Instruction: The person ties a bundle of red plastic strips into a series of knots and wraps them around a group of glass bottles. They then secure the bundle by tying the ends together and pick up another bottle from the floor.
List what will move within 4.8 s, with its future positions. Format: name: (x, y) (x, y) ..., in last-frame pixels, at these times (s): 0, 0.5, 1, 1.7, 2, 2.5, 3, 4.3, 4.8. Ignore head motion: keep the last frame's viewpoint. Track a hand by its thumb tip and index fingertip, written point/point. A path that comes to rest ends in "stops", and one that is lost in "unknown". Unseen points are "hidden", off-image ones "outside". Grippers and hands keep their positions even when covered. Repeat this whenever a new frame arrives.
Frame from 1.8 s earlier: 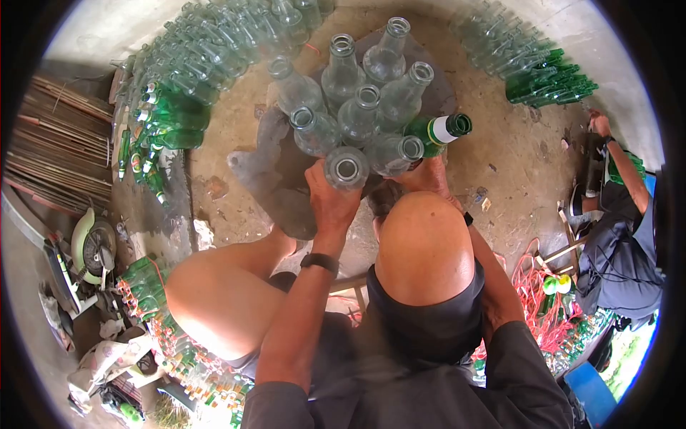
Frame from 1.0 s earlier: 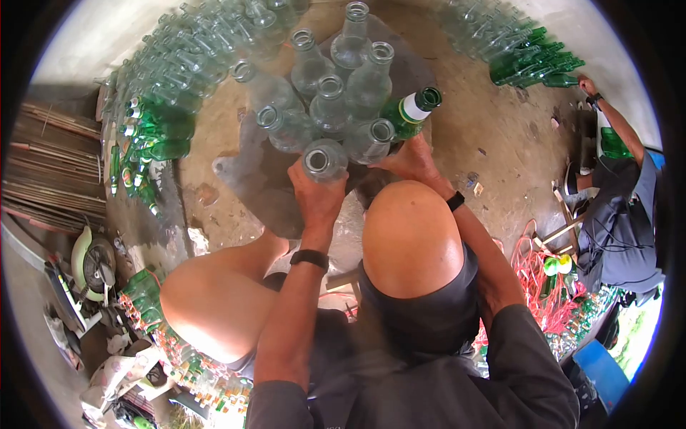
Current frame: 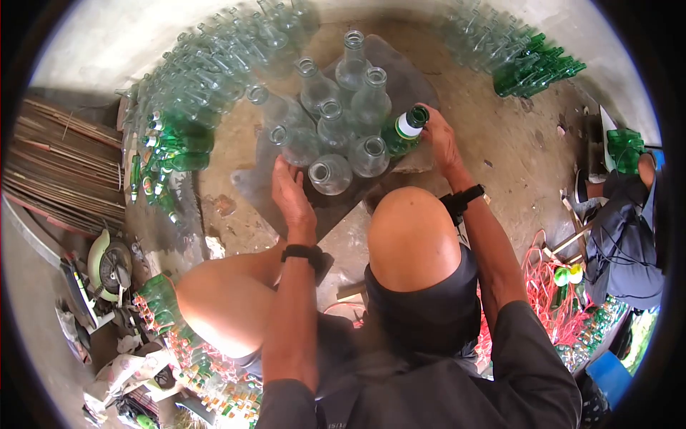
left hand: (278, 163)/(287, 156) (282, 154)/(289, 141) (275, 148)/(281, 137) (266, 163)/(273, 152) (268, 174)/(269, 172) (254, 187)/(258, 186) (287, 208)/(287, 203) (328, 234)/(328, 225) (332, 235)/(333, 226)
right hand: (429, 112)/(417, 105) (394, 88)/(373, 85) (382, 99)/(368, 88) (486, 193)/(478, 190) (505, 268)/(504, 264) (485, 281)/(484, 269) (476, 280)/(479, 274) (474, 265)/(479, 253) (475, 268)/(478, 258)

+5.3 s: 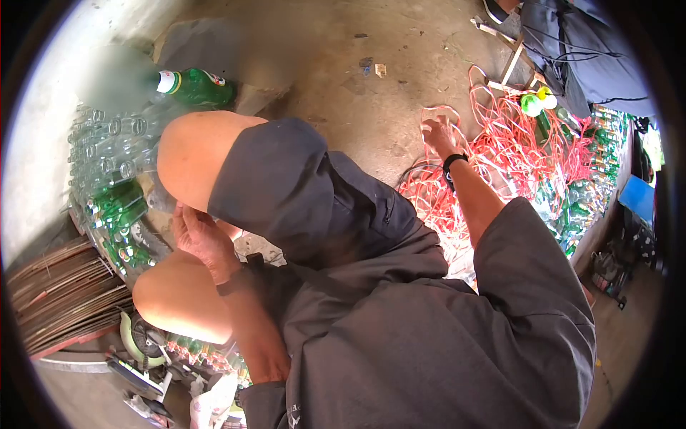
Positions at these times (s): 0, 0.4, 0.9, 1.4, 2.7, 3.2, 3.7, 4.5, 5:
long red plastic strip: (439, 107) (439, 107) (431, 130) (444, 61) (242, 126) (92, 49) (375, 86) (358, 57) (350, 13)
left hand: (185, 201)/(185, 194) (186, 201)/(186, 193) (177, 196)/(177, 185) (211, 168)/(194, 144) (17, 219)/(22, 225) (53, 183)/(69, 136) (389, 76)/(384, 71) (319, 54)/(316, 84) (287, 30)/(297, 37)
right hand: (424, 132)/(422, 123) (411, 136)/(408, 132) (438, 108)/(431, 104) (481, 84)/(467, 79) (436, 144)/(436, 152) (506, 36)/(496, 42) (395, 109)/(387, 110) (452, 83)/(445, 92) (501, 13)/(489, 20)

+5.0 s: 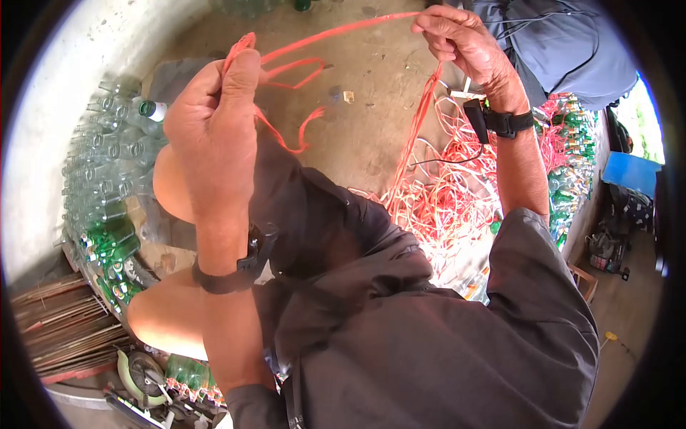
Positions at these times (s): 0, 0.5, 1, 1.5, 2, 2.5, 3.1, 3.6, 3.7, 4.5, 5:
long red plastic strip: (305, 43) (277, 34) (231, 80) (224, 82) (223, 88) (217, 88) (162, 123) (140, 128) (146, 130) (184, 75) (172, 66)
left hand: (255, 56)/(263, 62) (204, 47)/(221, 56) (161, 51)/(183, 56) (143, 60)/(159, 61) (141, 70)/(154, 71) (111, 93)/(122, 88) (41, 148)/(55, 138) unknown
right hand: (428, 17)/(420, 26) (394, 25)/(381, 35) (357, 126)/(347, 121) (311, 144)/(311, 139) (318, 153)/(318, 152) (367, 143)/(371, 142) (466, 134)/(463, 142) (376, 175)/(366, 157) (347, 193)/(335, 181) (424, 85)/(419, 98) (443, 53)/(432, 63)

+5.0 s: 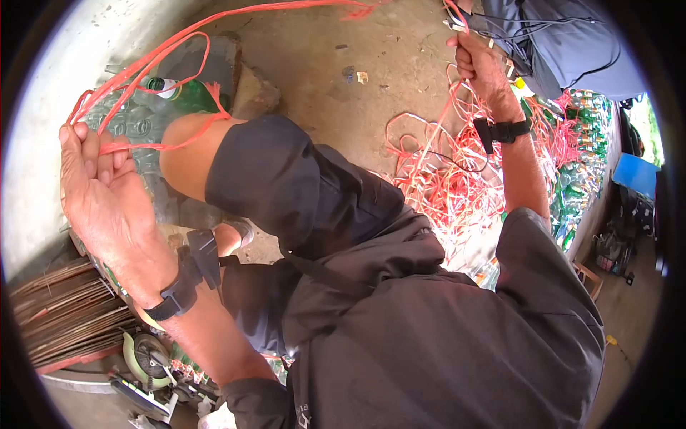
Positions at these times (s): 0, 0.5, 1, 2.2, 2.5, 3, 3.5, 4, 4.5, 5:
long red plastic strip: (182, 38) (209, 144) (156, 185) (139, 69) (146, 52) (225, 68) (284, 53) (211, 74) (214, 40) (237, 63)
left hand: (64, 133)/(82, 130) (30, 235)/(34, 225) (32, 241)/(35, 237) (37, 244)/(40, 256) (32, 233)/(35, 241) (84, 94)/(111, 61) (249, 61)/(259, 79) (41, 175)/(51, 177) (50, 174)/(70, 180) (77, 163)/(103, 169)
right hand: (462, 36)/(450, 46) (438, 130)/(442, 139) (416, 154)/(421, 166) outside unknown

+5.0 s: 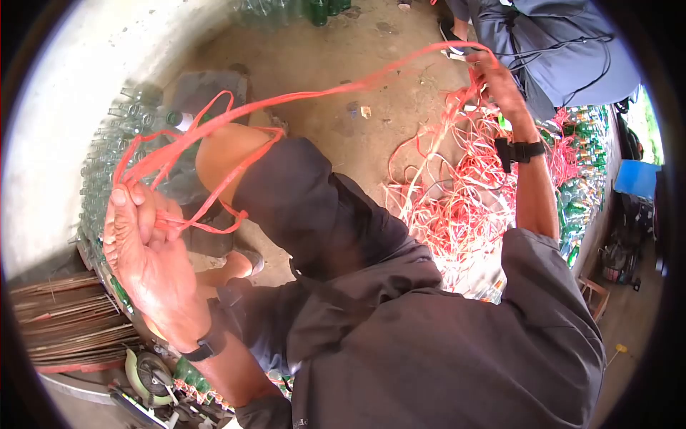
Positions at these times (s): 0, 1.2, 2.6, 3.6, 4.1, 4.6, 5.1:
long red plastic strip: (252, 107) (360, 121) (372, 120) (374, 126) (381, 134) (408, 116) (402, 107)
left hand: (113, 188)/(137, 195) (366, 141)/(362, 144) (352, 135)/(354, 144) (376, 142)/(375, 136) (359, 138)/(362, 145) (356, 149)/(351, 154) (362, 142)/(352, 148)
right hand: (478, 62)/(467, 62) (373, 104)/(351, 96) (437, 92)/(411, 105) (396, 100)/(386, 123) (428, 102)/(420, 127) (516, 59)/(501, 63) (492, 60)/(473, 66)

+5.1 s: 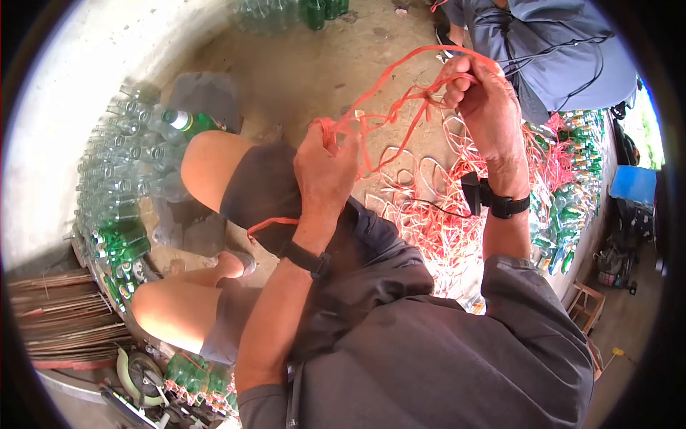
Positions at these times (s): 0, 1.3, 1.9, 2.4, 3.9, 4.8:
long red plastic strip: (391, 107) (334, 130) (347, 132) (374, 128) (267, 83) (254, 144)
left hand: (352, 142)/(342, 148) (332, 129)/(336, 127) (333, 130)/(337, 129) (343, 141)/(347, 139) (68, 153)/(85, 122) (68, 180)/(72, 149)
right hand: (481, 60)/(462, 65) (350, 146)/(355, 143) (382, 121)/(378, 130) (432, 85)/(425, 92) (461, 123)/(458, 127) (427, 130)/(423, 134)

